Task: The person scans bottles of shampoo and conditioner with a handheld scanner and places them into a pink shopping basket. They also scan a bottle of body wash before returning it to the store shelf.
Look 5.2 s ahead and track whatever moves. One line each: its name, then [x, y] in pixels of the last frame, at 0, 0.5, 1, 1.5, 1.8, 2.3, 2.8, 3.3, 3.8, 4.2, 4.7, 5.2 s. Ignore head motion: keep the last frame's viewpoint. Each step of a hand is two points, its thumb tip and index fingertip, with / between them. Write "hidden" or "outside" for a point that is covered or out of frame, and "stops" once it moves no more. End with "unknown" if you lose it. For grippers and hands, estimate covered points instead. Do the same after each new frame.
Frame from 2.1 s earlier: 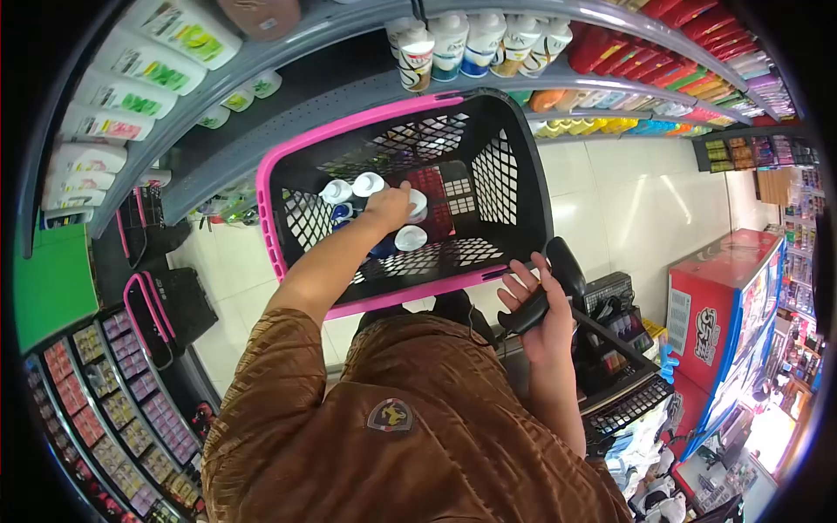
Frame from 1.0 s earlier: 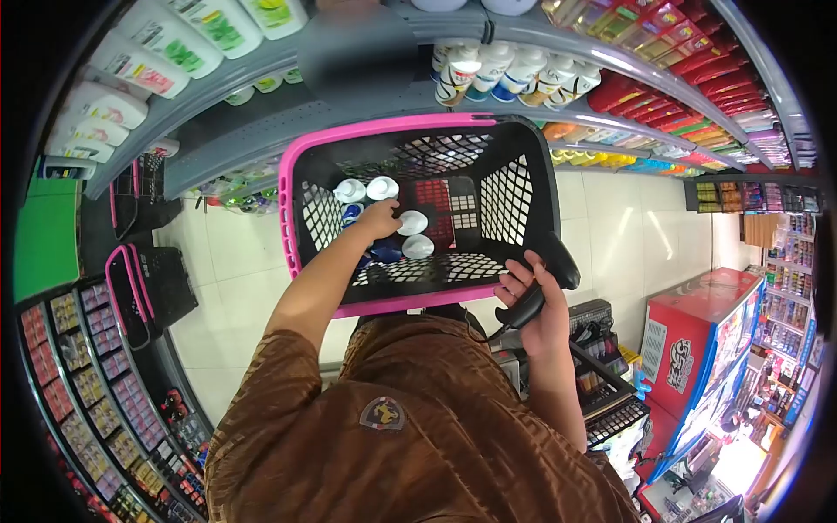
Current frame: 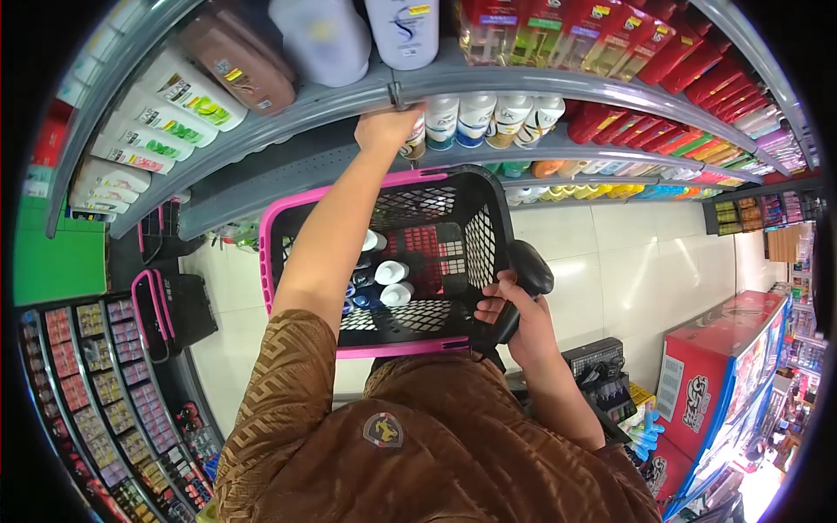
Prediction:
black handheld barcode scanner: [523, 278] [527, 277] [440, 313] [384, 338] [422, 328] [471, 279] [487, 300] [467, 296] [335, 288] [267, 324] [275, 332] [270, 323]
white and gold Lux pump bottle with red label: [413, 139] [398, 139] [328, 245] [331, 319] [364, 306] [394, 250] [392, 238] [387, 234] stops
white and blue Dove pump bottle: [399, 114] [399, 114] [399, 114] [399, 114] [399, 114] [399, 114] [399, 114] [399, 114] [399, 114] [399, 114] [394, 121] [362, 164]
left hand: [428, 105]/[393, 104] [389, 122]/[363, 119] [245, 250]/[259, 265] [252, 295]/[271, 308] [301, 296]/[307, 275] [371, 257]/[361, 240] [393, 243]/[388, 229] [385, 243]/[378, 224] [350, 323]/[340, 287] [281, 335]/[283, 323] [289, 340]/[289, 340] [287, 335]/[286, 329]
right hand: [509, 283]/[501, 276] [511, 281]/[506, 276] [423, 311]/[424, 284] [372, 332]/[362, 324] [406, 321]/[398, 310] [460, 266]/[453, 265] [471, 299]/[472, 290] [450, 301]/[448, 294] [321, 318]/[328, 291] [366, 143]/[387, 114] [374, 89]/[382, 68] [366, 182]/[369, 161]

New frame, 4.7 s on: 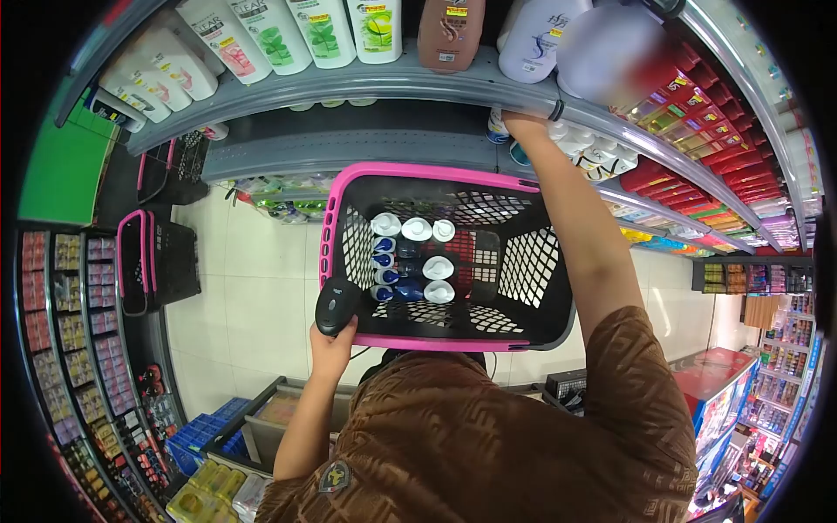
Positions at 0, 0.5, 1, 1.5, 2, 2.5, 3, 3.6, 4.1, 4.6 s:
black handheld barcode scanner: [336, 309] [343, 298] [386, 284] [382, 284] [316, 290] [314, 282] stops
white and blue Dove pump bottle: [498, 126] [508, 159] [483, 312] [473, 308] [446, 243] [442, 244] [446, 248] [454, 245] stops
left hand: [353, 321]/[353, 321] [365, 315]/[364, 308] [416, 320]/[411, 287] [411, 324]/[405, 275] [339, 297]/[336, 288] stops
right hand: [501, 90]/[511, 74] [537, 180]/[544, 163] [580, 313]/[567, 305] [541, 298]/[531, 298] [457, 237]/[468, 232] [444, 240]/[458, 235] [450, 251]/[460, 240] [462, 234]/[475, 239] [467, 233]/[483, 238] [477, 235]/[485, 240]

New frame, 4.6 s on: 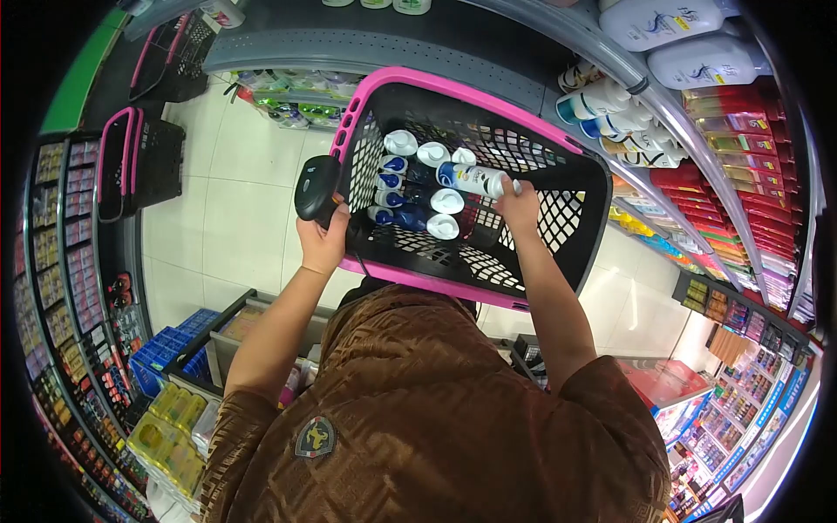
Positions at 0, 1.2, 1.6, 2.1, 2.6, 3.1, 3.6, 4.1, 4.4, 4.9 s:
black handheld barcode scanner: [316, 192] [319, 191] [323, 187] [329, 185] [331, 188] stops
white and blue Dove pump bottle: [475, 179] [447, 177] stops
white and teal pump bottle: [585, 102] [585, 102] [585, 102] [585, 102] [585, 102] [585, 102] [585, 102] [581, 106] [591, 110] [601, 189]
left hand: [344, 206]/[339, 197] [348, 206]/[341, 194] [348, 204]/[347, 198] [350, 204]/[347, 197] [354, 205]/[352, 199] [357, 205]/[352, 193] [355, 205]/[350, 194] [356, 206]/[351, 196] [358, 206]/[353, 197] [357, 215]/[357, 207]
right hand: [504, 178]/[509, 186] [462, 192]/[470, 178] [527, 250]/[533, 240] [565, 285]/[580, 273] [570, 280]/[578, 267] [563, 284]/[571, 274] [599, 191]/[625, 179] [606, 81]/[624, 80] [614, 111]/[629, 110] [646, 233]/[653, 230]

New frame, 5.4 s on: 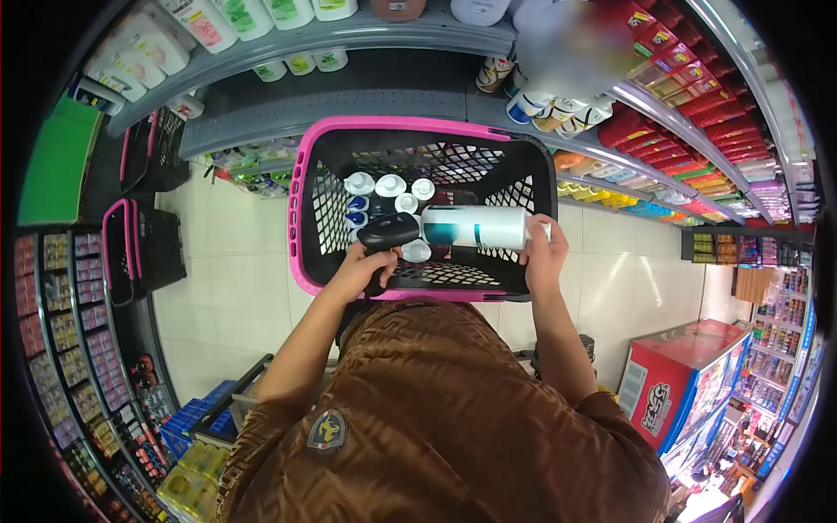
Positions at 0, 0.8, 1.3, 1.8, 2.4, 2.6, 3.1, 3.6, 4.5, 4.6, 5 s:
black handheld barcode scanner: [386, 235] [324, 249] [322, 247] [323, 246] [329, 245] [347, 253] [341, 247] [321, 262] [337, 245] [337, 248] [342, 239]
white and teal pump bottle: [479, 228] [472, 241] [471, 250] stops
white and blue pump bottle: [527, 106] [527, 106] [527, 106] [535, 97] [536, 102] [540, 103] [476, 202] [473, 224] [481, 225] stops
left hand: [392, 259]/[398, 256] [348, 261]/[345, 251] [348, 259]/[342, 248] [347, 260]/[339, 247] [353, 259]/[347, 249] [367, 274]/[368, 261] [361, 265]/[358, 256] [345, 276]/[343, 268] [361, 261]/[359, 253] [360, 263]/[358, 255] [362, 255]/[361, 249]
right hand: [529, 223]/[530, 221] [477, 242]/[481, 230] [475, 249]/[481, 237] [545, 75]/[560, 63] [545, 91]/[562, 85] [550, 110]/[565, 102] [487, 198]/[497, 185] [478, 224]/[483, 214] [569, 86]/[585, 78] [565, 88]/[582, 81] [564, 109]/[576, 101]

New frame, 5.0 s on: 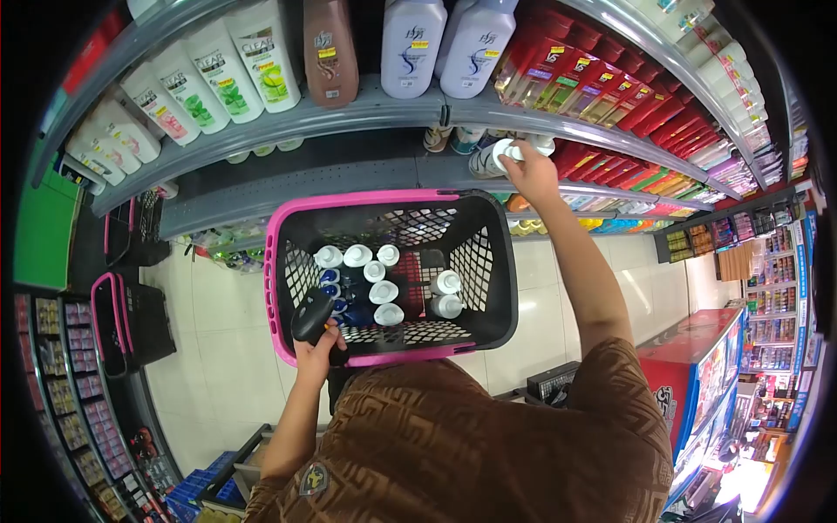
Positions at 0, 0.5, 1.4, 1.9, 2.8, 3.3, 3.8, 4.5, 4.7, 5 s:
black handheld barcode scanner: [314, 316] [341, 277] [350, 344] [304, 308] [307, 306] [313, 309] [311, 313] [336, 271] [340, 265] [349, 277]
white and gold Lux pump bottle: [498, 158] [436, 270] [407, 295] [437, 245] [438, 256] stops
white Lux pump bottle with brown ribbon: [540, 145] [540, 145] [540, 145] [540, 145] [540, 145] [525, 159] [520, 160] [469, 222] [416, 265] [405, 282]
left hand: [333, 328]/[332, 323] [354, 288]/[357, 276] [353, 277]/[382, 292] [318, 311]/[319, 312] [324, 314]/[322, 312] [329, 317]/[329, 316] [327, 322]/[326, 319] [341, 272]/[358, 276] [347, 269]/[368, 265] [345, 276]/[372, 284]
right hand: [502, 160]/[513, 148] [503, 241]/[497, 230] [465, 254]/[467, 258] [442, 236]/[456, 234] [435, 263]/[442, 241] [539, 139]/[561, 135] [528, 142]/[546, 142] [538, 218]/[542, 213] [487, 253]/[492, 249] [449, 255]/[450, 246]

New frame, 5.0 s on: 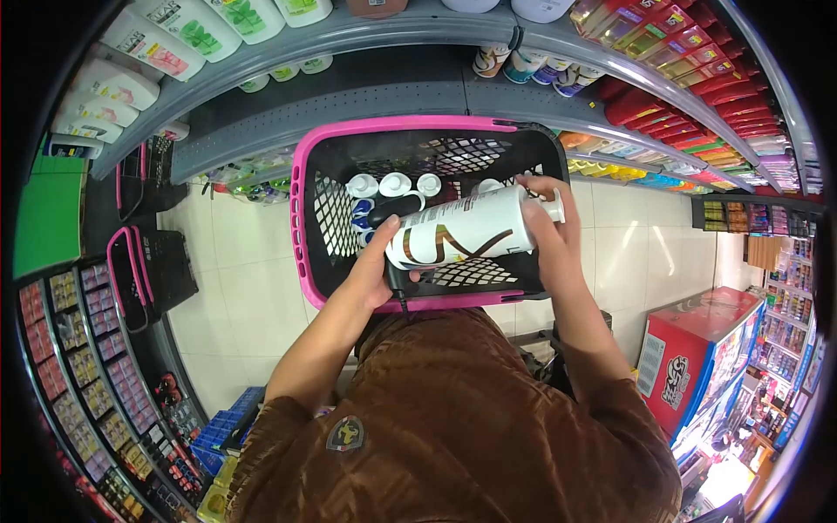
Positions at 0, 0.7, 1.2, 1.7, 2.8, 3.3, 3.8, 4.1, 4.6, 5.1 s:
black handheld barcode scanner: [394, 216] [419, 272] [393, 273] [346, 216] [317, 239] [323, 242] [314, 256] [325, 246] [356, 227] [375, 236]
white Lux pump bottle with brown ribbon: [468, 229] [483, 198] [471, 225] [470, 226] [462, 241] [472, 243] [472, 243] [472, 243] [472, 243] hidden
white and gold Lux pump bottle with red label: [490, 60] [490, 60] [490, 60] [490, 60] [490, 60] [490, 60] [489, 64] [492, 64] [513, 152] [472, 244]
left hand: [390, 215]/[420, 223] [406, 209]/[449, 221] [392, 210]/[428, 224] [363, 212]/[369, 212] [334, 245]/[337, 242] [342, 249]/[342, 249] [335, 259]/[334, 259] [350, 254]/[347, 253] [390, 241]/[381, 233] [414, 264]/[397, 240]
right hand: [523, 202]/[521, 190] [453, 222]/[500, 174] [559, 192]/[575, 122] [489, 200]/[490, 193] [465, 254]/[465, 240] [510, 58]/[529, 42] [491, 40]/[500, 27] [494, 55]/[510, 45] [584, 150]/[572, 146] [550, 207]/[536, 213]

